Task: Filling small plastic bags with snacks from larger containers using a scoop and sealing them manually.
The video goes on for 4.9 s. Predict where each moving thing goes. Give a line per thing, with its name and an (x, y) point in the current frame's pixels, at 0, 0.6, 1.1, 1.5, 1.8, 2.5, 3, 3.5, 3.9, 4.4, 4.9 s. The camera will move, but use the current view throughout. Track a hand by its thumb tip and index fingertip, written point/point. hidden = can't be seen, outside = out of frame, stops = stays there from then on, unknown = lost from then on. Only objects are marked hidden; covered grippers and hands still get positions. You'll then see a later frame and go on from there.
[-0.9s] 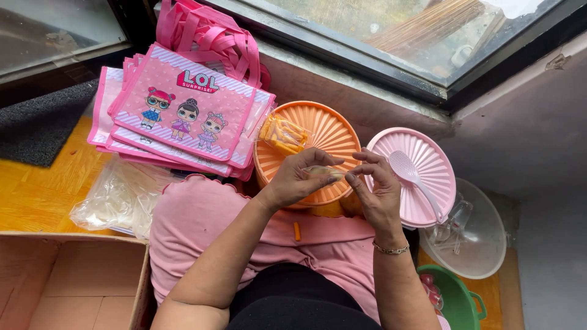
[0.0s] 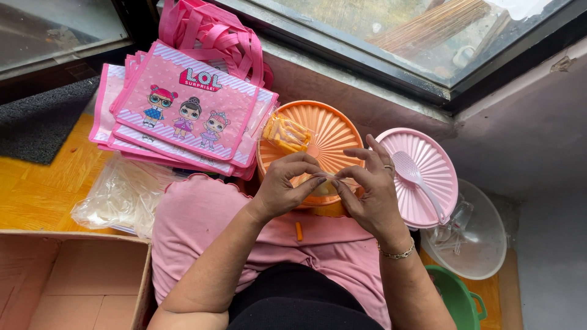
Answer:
small clear bag of pale macaroni snacks: (324, 186) (323, 189) (327, 189) (326, 184) (326, 189) (325, 188) (325, 186) (329, 181) (333, 189) (333, 192) (338, 194)
left hand: (324, 177)/(325, 178) (322, 179)/(323, 179) (324, 180)/(321, 185) (316, 171)/(315, 176) (324, 178)/(322, 180) (336, 201)/(333, 185) (336, 196)/(331, 186) (335, 188)/(334, 171) (337, 195)/(333, 178) (329, 174)/(336, 172) (334, 173)/(344, 173)
right hand: (332, 179)/(337, 178) (329, 177)/(330, 178) (341, 179)/(346, 179) (349, 175)/(357, 180) (340, 192)/(344, 173) (333, 171)/(329, 170) (325, 166)/(325, 168) (359, 172)/(360, 179) (357, 171)/(358, 175) (349, 177)/(349, 180) (364, 170)/(362, 182)

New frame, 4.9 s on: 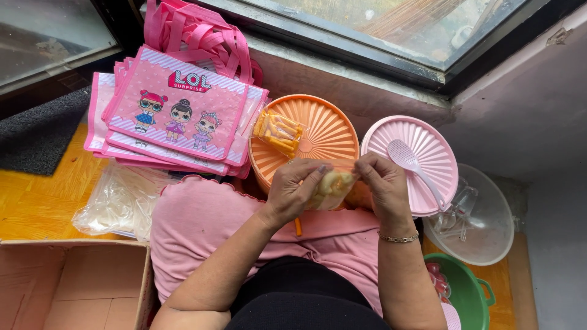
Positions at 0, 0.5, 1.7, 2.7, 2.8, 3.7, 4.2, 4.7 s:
small clear bag of pale macaroni snacks: (331, 186) (312, 170) (284, 169) stops
left hand: (324, 165)/(334, 165) (285, 156)/(286, 157) (148, 232)/(146, 234) (139, 212)/(136, 207) (124, 204)/(122, 204) (158, 199)/(158, 199) (168, 207)/(162, 201) (133, 182)/(127, 187)
right hand: (355, 161)/(354, 173) (328, 183)/(332, 163) (367, 200)/(366, 196) (349, 214)/(347, 211) (350, 215)/(349, 212) (346, 216)/(344, 213) (347, 217)/(346, 214) (349, 219)/(347, 217)

